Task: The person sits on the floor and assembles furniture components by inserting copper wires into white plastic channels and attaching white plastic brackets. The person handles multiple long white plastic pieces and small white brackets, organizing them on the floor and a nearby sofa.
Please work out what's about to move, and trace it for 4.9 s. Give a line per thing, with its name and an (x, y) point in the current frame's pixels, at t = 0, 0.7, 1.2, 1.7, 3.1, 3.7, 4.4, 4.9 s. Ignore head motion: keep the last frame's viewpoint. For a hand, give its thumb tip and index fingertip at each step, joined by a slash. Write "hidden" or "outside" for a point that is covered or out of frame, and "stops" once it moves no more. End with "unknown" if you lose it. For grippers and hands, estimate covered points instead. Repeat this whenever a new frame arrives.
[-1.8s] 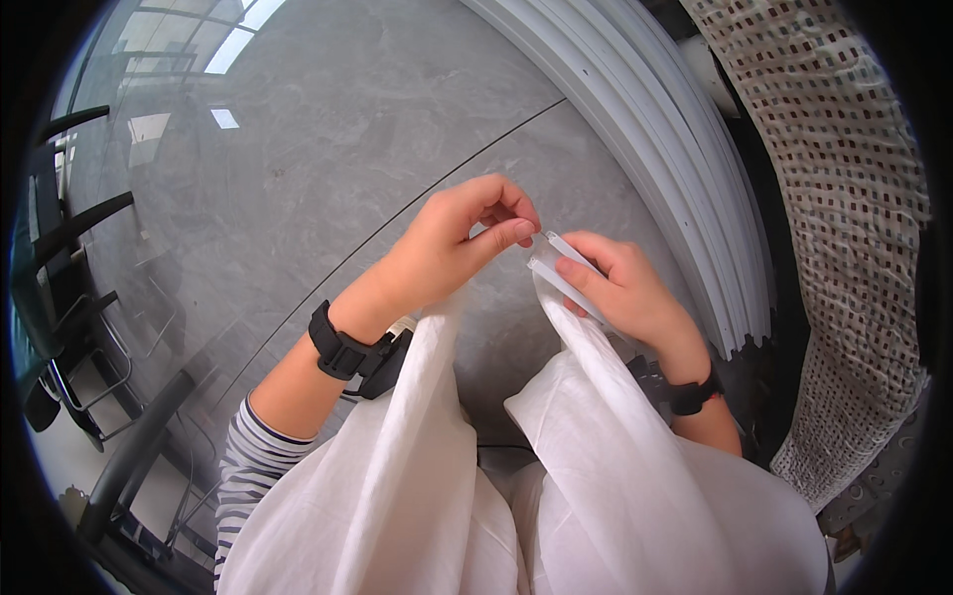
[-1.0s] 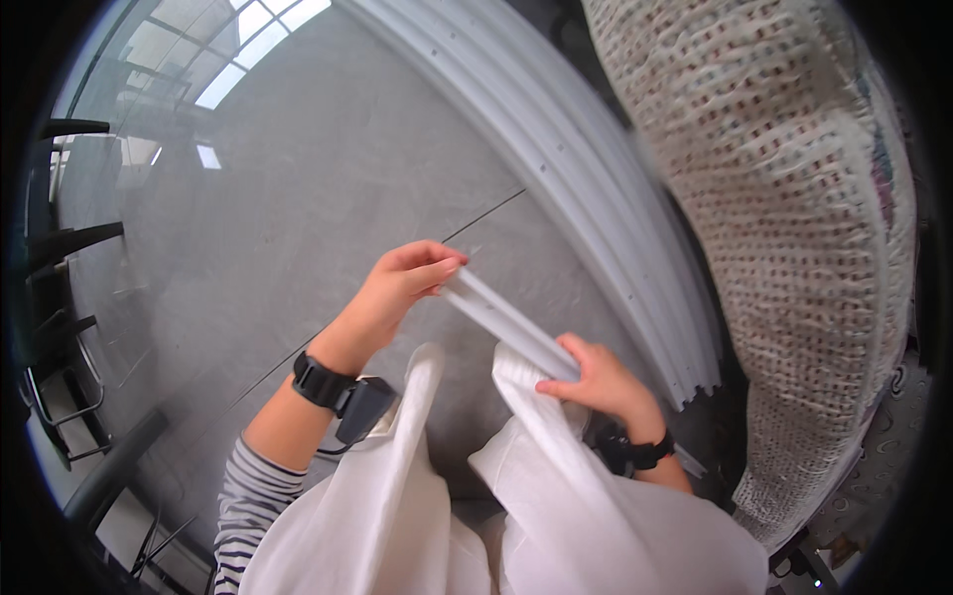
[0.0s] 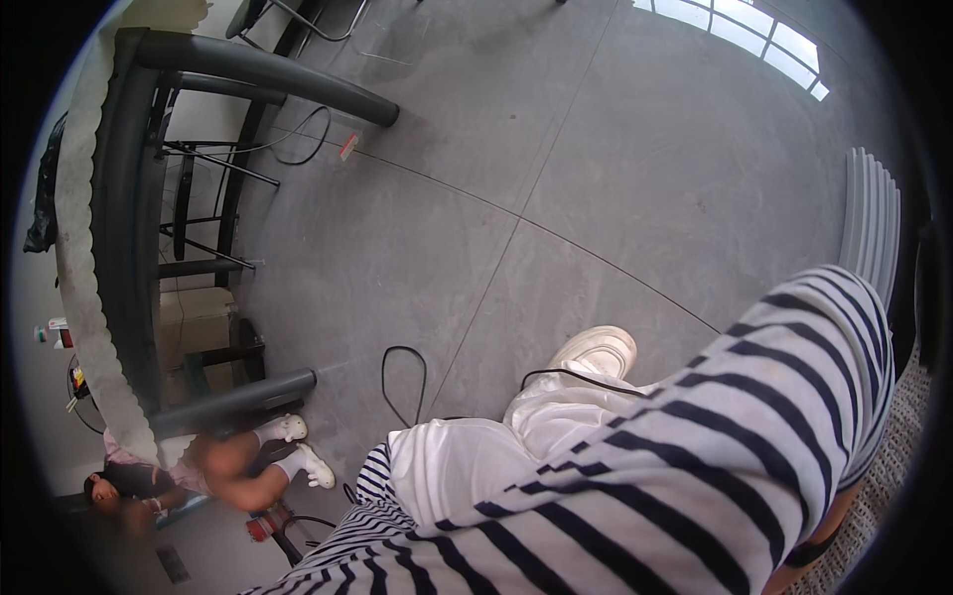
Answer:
long white plastic channel: hidden (802, 422) (768, 436) (778, 414) (759, 412) (769, 433) (718, 466) (681, 469)
small white connector bracket: hidden hidden hidden hidden hidden hidden (865, 311) (823, 332)
left hand: (779, 584)/(779, 576) (793, 454)/(796, 462) (616, 49)/(617, 53) unknown
right hand: (752, 496)/(762, 499) (754, 474)/(777, 476) (745, 454)/(770, 458) (744, 444)/(774, 448) (727, 448)/(753, 450) (743, 462)/(768, 465) (690, 504)/(706, 508) (663, 503)/(680, 508)

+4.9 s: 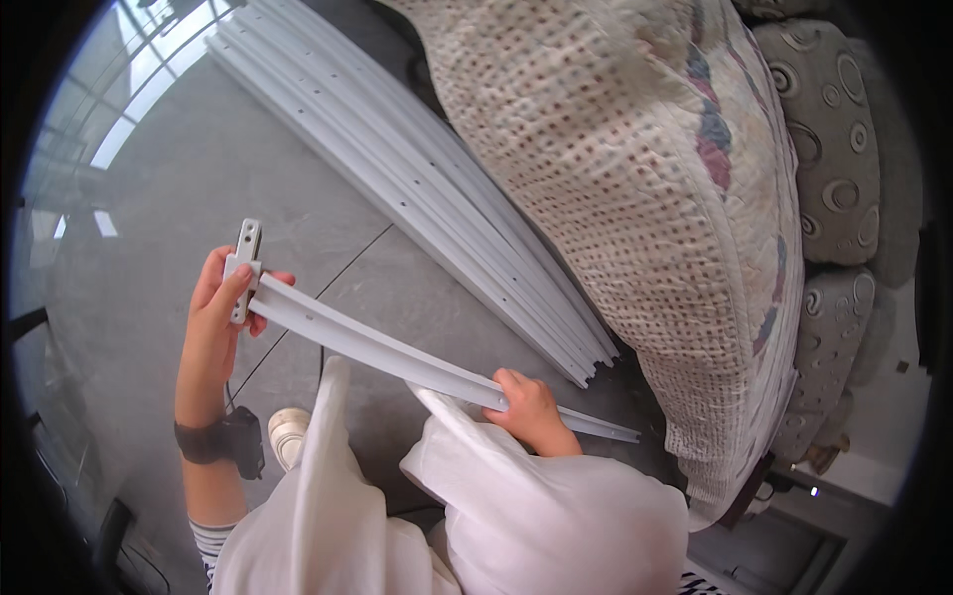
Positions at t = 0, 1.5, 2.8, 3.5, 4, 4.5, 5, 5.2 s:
long white plastic channel: (447, 381) (461, 380) (447, 403) (457, 404) (449, 389) (448, 392) stops
small white connector bracket: (244, 271) (396, 354) (407, 388) (358, 363) (388, 366) (391, 372) (398, 377) (403, 379)
left hand: (247, 266)/(255, 258) (405, 375)/(406, 343) (411, 404)/(399, 376) (369, 386)/(352, 355) (403, 390)/(387, 356) (400, 392)/(390, 362) (403, 396)/(394, 367) (407, 400)/(399, 371)
right hand: (482, 404)/(494, 386) (442, 393)/(453, 368) (428, 422)/(442, 393) (446, 416)/(461, 395) (432, 407)/(451, 380) (429, 410)/(446, 383) stops

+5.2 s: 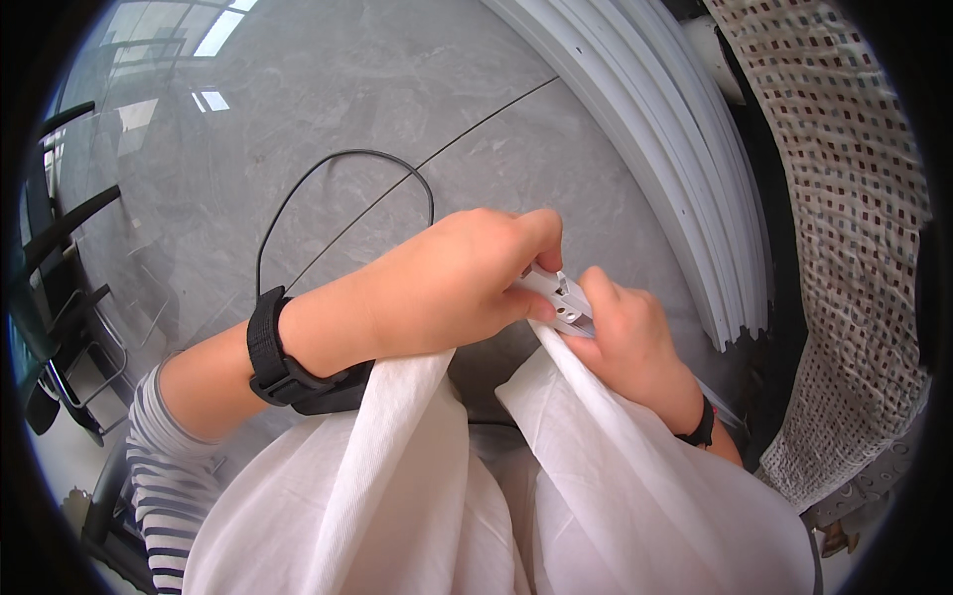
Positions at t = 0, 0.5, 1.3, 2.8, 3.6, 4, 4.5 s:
long white plastic channel: (581, 315) (572, 321) (586, 310) (586, 293) (574, 297) (590, 248) (530, 100)
small white connector bracket: (541, 283) (541, 292) (545, 268) (528, 239) (537, 257) (400, 108) outside
left hand: (536, 312)/(536, 267) (538, 318)/(532, 274) (540, 290)/(518, 255) (529, 264)/(511, 225) (541, 275)/(523, 243) (399, 104)/(385, 90) (422, 118)/(418, 93)
right hand: (553, 332)/(583, 301) (542, 334)/(574, 302) (551, 313)/(581, 287) (562, 305)/(592, 277) (549, 305)/(574, 274) (612, 304)/(630, 273) (590, 193)/(600, 152)

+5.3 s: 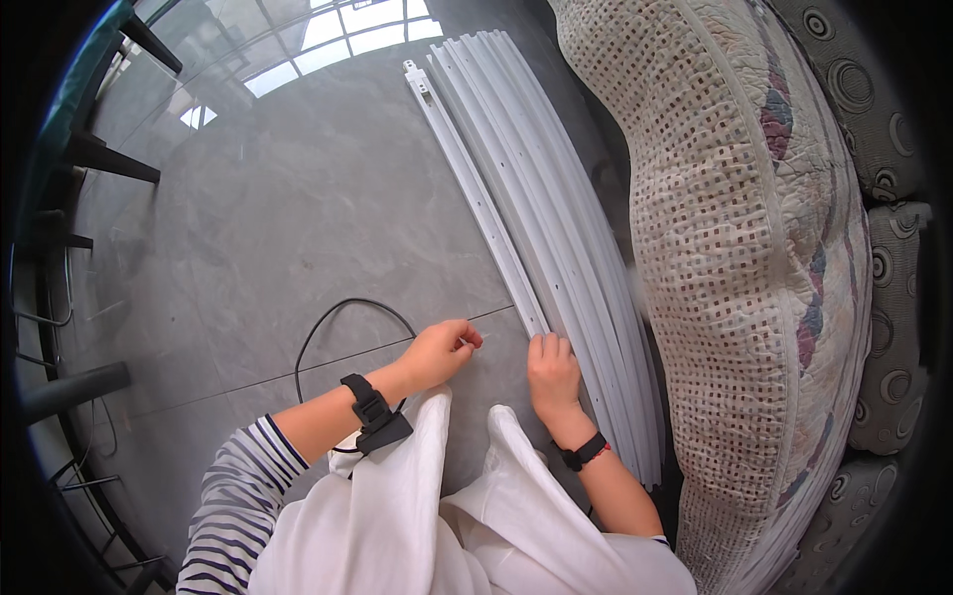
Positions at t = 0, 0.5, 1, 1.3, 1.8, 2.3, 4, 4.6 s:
long white plastic channel: (509, 268) (547, 333) stops
long white plastic channel: hidden hidden hidden hidden hidden hidden (506, 342) (526, 420)
small white connector bracket: hidden hidden hidden hidden hidden outside (401, 274) (440, 326)
left hand: (468, 349)/(476, 342) (465, 313)/(476, 311) outside outside outside outside (414, 291)/(408, 263) (433, 334)/(461, 326)
right hand: (541, 353)/(543, 342) (567, 341)/(580, 311) (556, 345)/(559, 341) (538, 355)/(541, 351) (537, 353)/(541, 352) (530, 349)/(533, 346) (496, 367)/(512, 340) (524, 442)/(539, 419)

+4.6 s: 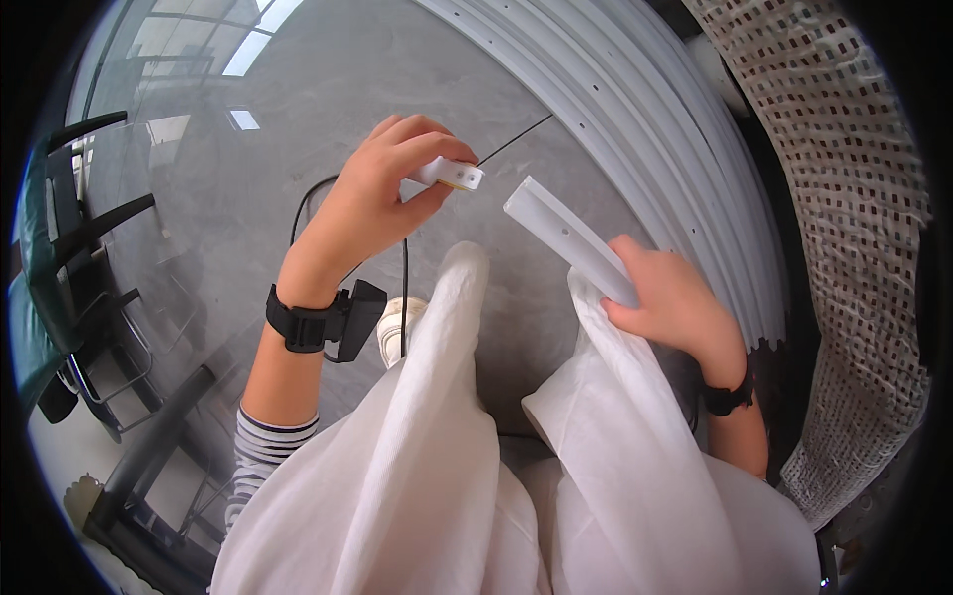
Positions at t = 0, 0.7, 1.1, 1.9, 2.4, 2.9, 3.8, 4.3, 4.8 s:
long white plastic channel: (608, 271) (603, 284) (605, 298) (597, 349) (598, 340) (610, 264) (558, 163) (547, 140) (482, 77)
small white connector bracket: (442, 173) (485, 205) (486, 223) (504, 314) (525, 306) (518, 187) outside outside outside
left hand: (440, 186)/(468, 163) (471, 217)/(507, 190) (464, 250)/(484, 188) (477, 333)/(489, 271) (491, 329)/(504, 273) (491, 211)/(517, 165) (504, 204)/(540, 142) (439, 131)/(469, 78) (462, 142)/(491, 85)
right hand: (611, 303)/(625, 267) (606, 317)/(625, 285) (601, 331)/(607, 287) (598, 376)/(591, 321) (593, 364)/(598, 319) (600, 291)/(621, 255) (623, 251)/(639, 234) (635, 275)/(651, 257) (662, 292)/(684, 273)

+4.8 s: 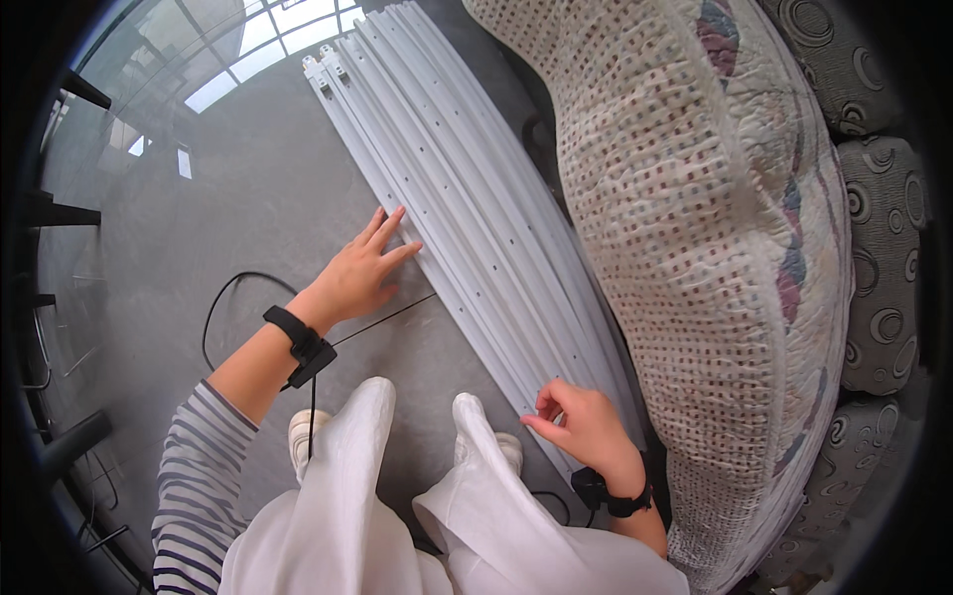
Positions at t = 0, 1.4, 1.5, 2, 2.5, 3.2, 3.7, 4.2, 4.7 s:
small white connector bracket: hidden hidden hidden hidden outside outside (404, 280) (396, 268) (396, 268)
pair of white connector brackets: hidden hidden hidden hidden outside outside (341, 256) (335, 250) (332, 248)
left hand: (384, 288)/(418, 246) outside outside outside outside outside (340, 265)/(328, 231) (332, 256)/(322, 219) (334, 227)/(326, 215)
right hand: (529, 422)/(547, 408) outside outside outside outside (681, 8)/outside (410, 302)/(406, 272) (572, 344)/(578, 322) (565, 288)/(588, 256)

